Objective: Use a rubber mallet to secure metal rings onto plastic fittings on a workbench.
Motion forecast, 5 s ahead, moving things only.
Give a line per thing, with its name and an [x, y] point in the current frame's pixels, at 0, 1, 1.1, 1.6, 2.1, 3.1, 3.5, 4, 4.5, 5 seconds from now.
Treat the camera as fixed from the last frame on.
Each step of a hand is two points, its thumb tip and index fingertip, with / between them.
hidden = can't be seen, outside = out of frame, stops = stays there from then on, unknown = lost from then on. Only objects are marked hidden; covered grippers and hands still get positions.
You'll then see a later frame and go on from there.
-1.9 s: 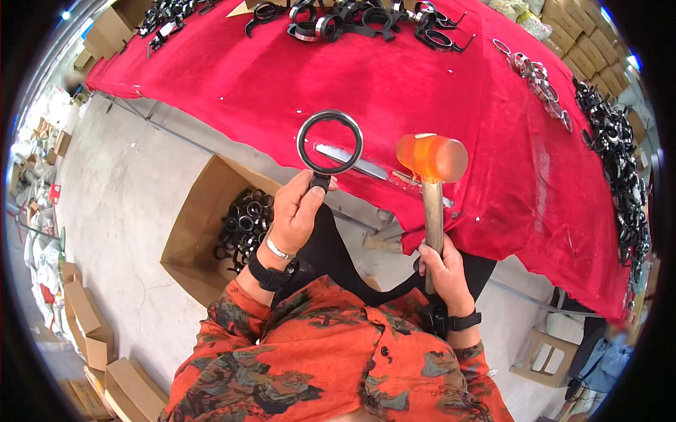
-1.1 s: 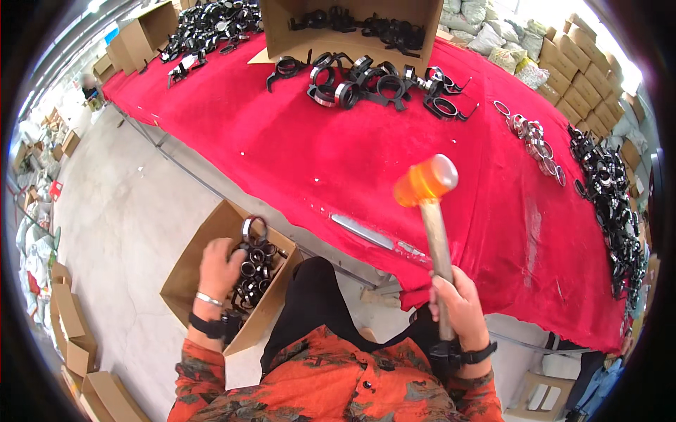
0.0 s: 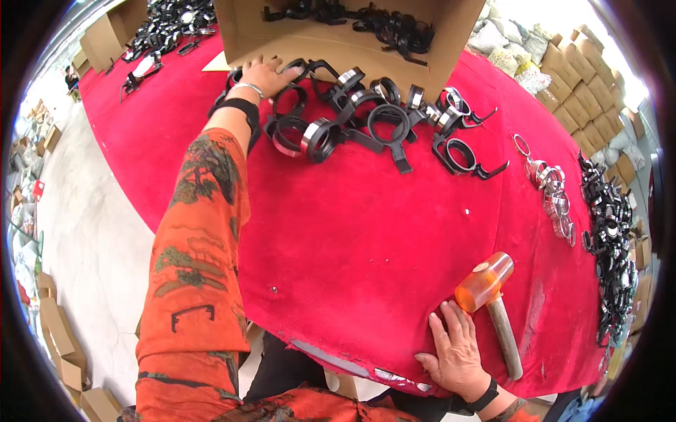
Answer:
orange rubber mallet with wooden handle: [494, 301] [494, 301] [494, 301] [494, 301] [494, 301] [494, 301] [494, 301] [494, 301] [494, 301] [484, 280]
black plastic fitting with metal ring: hidden hidden hidden hidden hidden hidden hidden [367, 283] [367, 283] [363, 306]
bunch of black fittings with metal rings: [354, 114] [454, 210] [451, 207] [421, 187] [420, 224] [449, 224] [449, 224] [444, 228] [445, 209] [445, 209]
black plastic fitting with metal ring: [459, 156] [459, 156] [459, 156] [459, 156] [459, 156] [459, 156] [519, 218] [532, 257] stops
left hand: [285, 74]/[283, 62] [486, 184]/[465, 172] [507, 113]/[486, 108] [469, 118]/[461, 100] [464, 161]/[460, 146] [525, 157]/[523, 152] [515, 210]/[500, 188] [508, 247]/[505, 214] [395, 233]/[404, 210] [294, 325]/[285, 295]
right hand: [417, 359]/[433, 318] [416, 356]/[432, 316] [414, 359]/[429, 318] [410, 365]/[419, 327] [413, 361]/[424, 325] [407, 352]/[422, 319] [405, 349]/[420, 318] [408, 341]/[421, 313] [439, 350]/[447, 327] [495, 341]/[514, 324]

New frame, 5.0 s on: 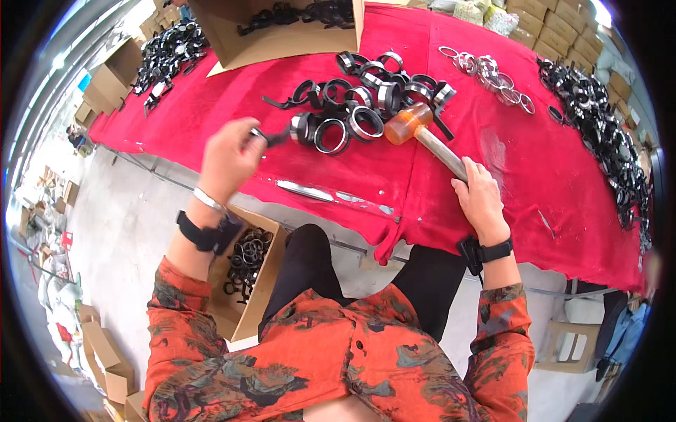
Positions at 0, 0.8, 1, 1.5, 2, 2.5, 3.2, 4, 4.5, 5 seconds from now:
orange rubber mallet with wooden handle: [427, 137] [355, 157] [362, 133] [393, 188] [396, 193] [392, 190] [333, 127] [365, 175] [349, 168] [330, 124]
black plastic fitting with metal ring: [300, 129] [265, 96] [263, 121] [294, 153] [312, 162] [295, 143] [297, 191] [315, 176] stops
left hand: [261, 141]/[255, 125] [289, 102]/[287, 97] [264, 106]/[263, 99] [297, 128]/[301, 132] [322, 158]/[314, 149] [323, 164]/[312, 174] [276, 222]/[282, 231] [302, 204]/[304, 215] [306, 206]/[305, 217] [306, 210]/[300, 219]
right hand: [455, 180]/[467, 160] [378, 201]/[390, 180] [375, 176]/[386, 162] [406, 242]/[402, 230] [412, 244]/[398, 237] [401, 246]/[394, 239] [336, 163]/[344, 172] [377, 242]/[380, 232] [363, 247]/[373, 229] [343, 207]/[358, 201]

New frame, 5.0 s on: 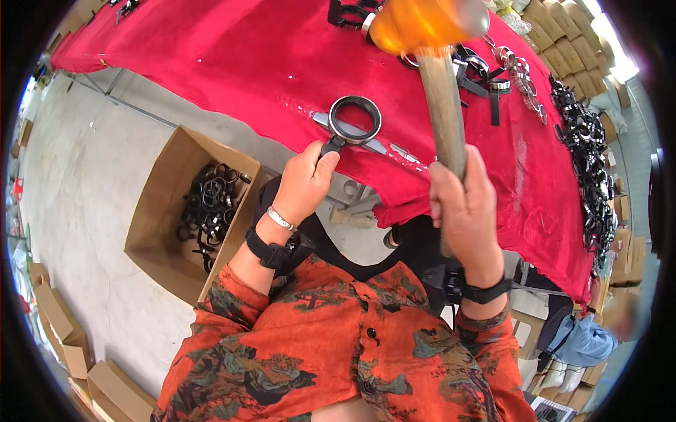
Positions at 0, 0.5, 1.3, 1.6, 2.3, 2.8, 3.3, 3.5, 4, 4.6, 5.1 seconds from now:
orange rubber mallet with wooden handle: [436, 69] [416, 82] [388, 109] [426, 102] [472, 141] stops
black plastic fitting with metal ring: [354, 121] [354, 120] [354, 114] [355, 113] [382, 158] [385, 198] [395, 197] [283, 153] [371, 199] [382, 196] [381, 208]
left hand: [336, 156]/[322, 165] [336, 152]/[321, 163] [335, 139]/[323, 158] [333, 138]/[321, 158] [343, 188]/[347, 174] [368, 201]/[367, 203] [370, 195]/[370, 208] [289, 164]/[299, 176] [357, 207]/[348, 210] [359, 192]/[355, 204] [350, 180]/[358, 196]
right hand: [426, 171]/[433, 165] [420, 168]/[441, 169] [424, 175]/[438, 155] [448, 175]/[462, 157] [440, 169]/[420, 171] [390, 213]/[386, 215] [390, 218]/[391, 223] [433, 199]/[432, 205] [368, 225]/[376, 229] [389, 213]/[385, 215] [404, 203]/[405, 206]

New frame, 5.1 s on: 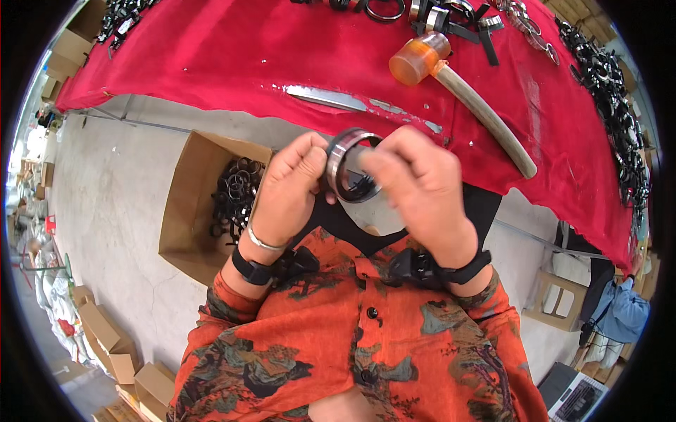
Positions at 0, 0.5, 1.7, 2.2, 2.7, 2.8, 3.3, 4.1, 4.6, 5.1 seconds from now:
black plastic fitting with metal ring: [354, 166] [348, 165] [361, 142] [364, 147] [362, 151] [362, 150] [366, 172] [362, 171] [373, 155] [326, 93]
left hand: [316, 143]/[331, 159] [299, 152]/[318, 162] [352, 173]/[355, 158] [352, 181]/[355, 168] [351, 179]/[353, 169] [350, 177]/[353, 168] [330, 172]/[347, 185] [320, 166]/[347, 177] [355, 213]/[344, 175] [309, 124]/[310, 137]
right hand: [374, 156]/[380, 161] [389, 170]/[390, 161] [386, 166]/[398, 134] [380, 181]/[383, 170] [369, 186]/[368, 175] [367, 187]/[366, 175] [403, 139]/[394, 137] [408, 155]/[381, 145] [414, 151]/[392, 136] [465, 124]/[474, 106]

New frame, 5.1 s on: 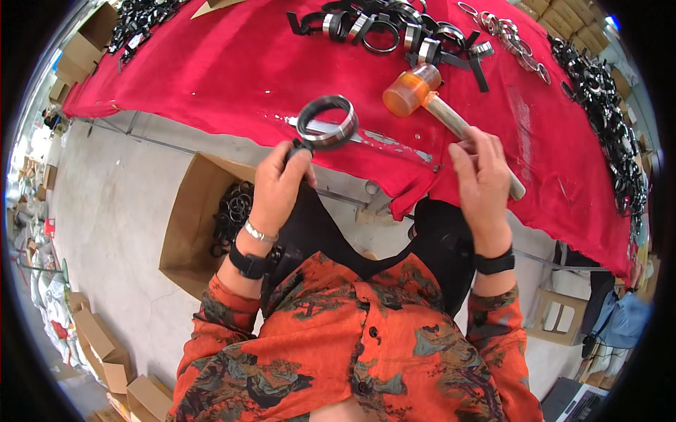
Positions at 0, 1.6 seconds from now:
orange rubber mallet with wooden handle: [437, 107] [380, 88]
black plastic fitting with metal ring: [326, 122] [344, 115]
left hand: [310, 151]/[311, 164] [330, 142]/[327, 158]
right hand: [455, 150]/[463, 133] [417, 152]/[423, 115]

